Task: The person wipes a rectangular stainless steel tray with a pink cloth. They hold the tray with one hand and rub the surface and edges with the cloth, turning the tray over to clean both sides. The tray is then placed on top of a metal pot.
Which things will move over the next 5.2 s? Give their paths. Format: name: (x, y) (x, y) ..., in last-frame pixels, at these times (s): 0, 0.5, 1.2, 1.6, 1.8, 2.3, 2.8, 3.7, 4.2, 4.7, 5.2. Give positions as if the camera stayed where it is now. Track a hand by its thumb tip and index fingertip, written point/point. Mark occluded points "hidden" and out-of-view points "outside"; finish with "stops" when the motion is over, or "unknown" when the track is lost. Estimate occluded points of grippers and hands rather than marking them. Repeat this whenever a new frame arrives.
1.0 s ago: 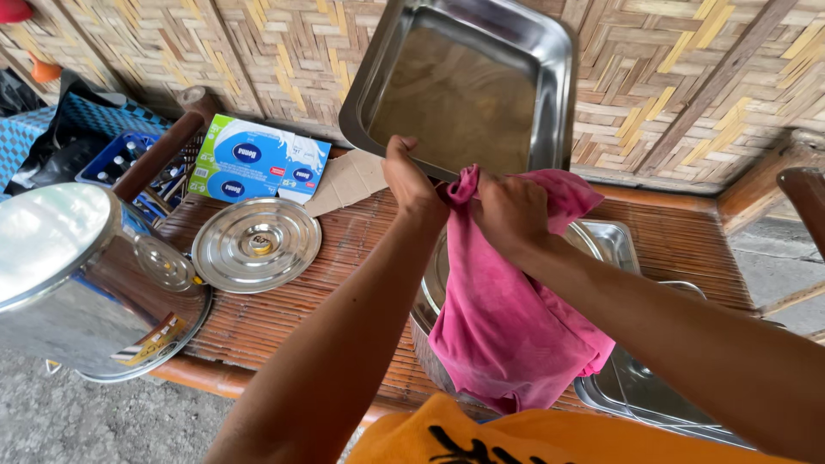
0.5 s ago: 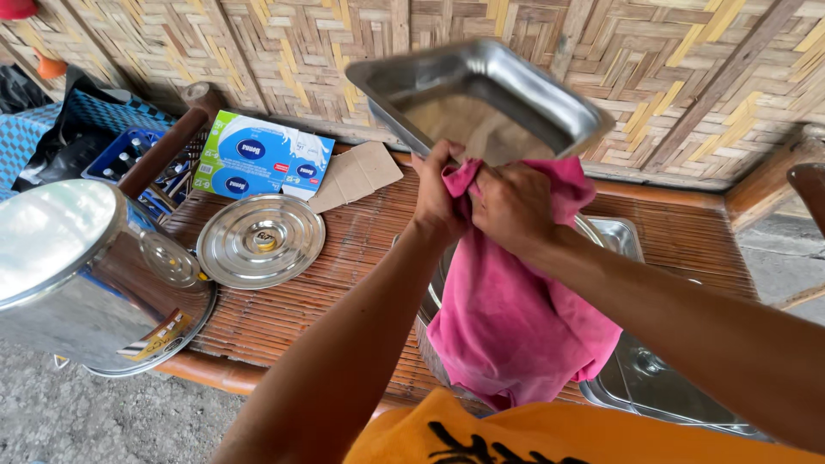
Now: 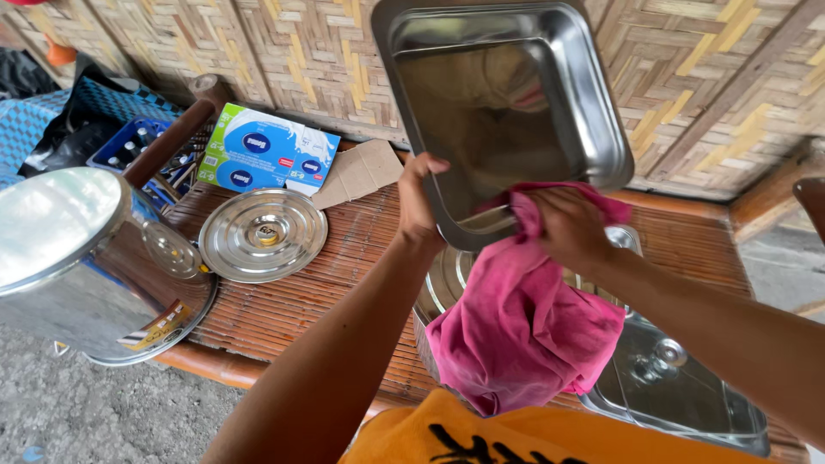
rectangular stainless steel tray: (500, 116) (484, 123) (453, 112) (489, 119) (513, 138) (523, 145) (547, 149) (562, 161) (565, 170) (550, 165) (560, 172)
pink cloth: (522, 307) (548, 304) (530, 315) (524, 303) (531, 287) (548, 272) (559, 258) (570, 244) (555, 247) (529, 256) (544, 262)
left hand: (438, 162)/(447, 159) (370, 147)/(408, 143) (431, 147)/(437, 152) (436, 143)/(459, 148) (448, 139)/(472, 150) (445, 136)/(481, 144) (465, 134)/(494, 143) (475, 111)/(465, 89) (486, 106)/(481, 87) (520, 106)/(529, 125) (553, 115)/(505, 99)
right hand: (513, 234)/(515, 198) (585, 210)/(580, 190) (527, 242)/(525, 238) (479, 221)/(473, 207) (493, 194)/(498, 156) (506, 186)/(503, 151) (509, 155)/(511, 113) (521, 117)/(534, 70) (497, 115)/(513, 69) (495, 121)/(507, 77) (544, 106)/(557, 79)

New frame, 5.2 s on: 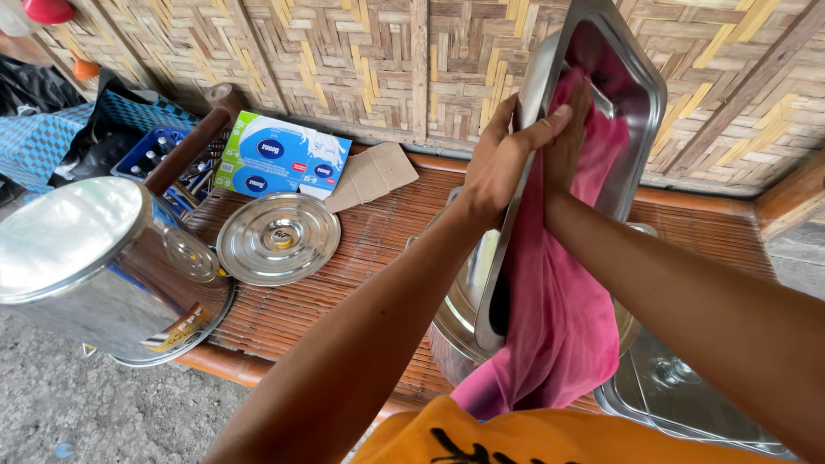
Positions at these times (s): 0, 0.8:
pink cloth: (554, 264) (581, 252)
right hand: (553, 107)/(567, 80) (558, 94)/(579, 63)

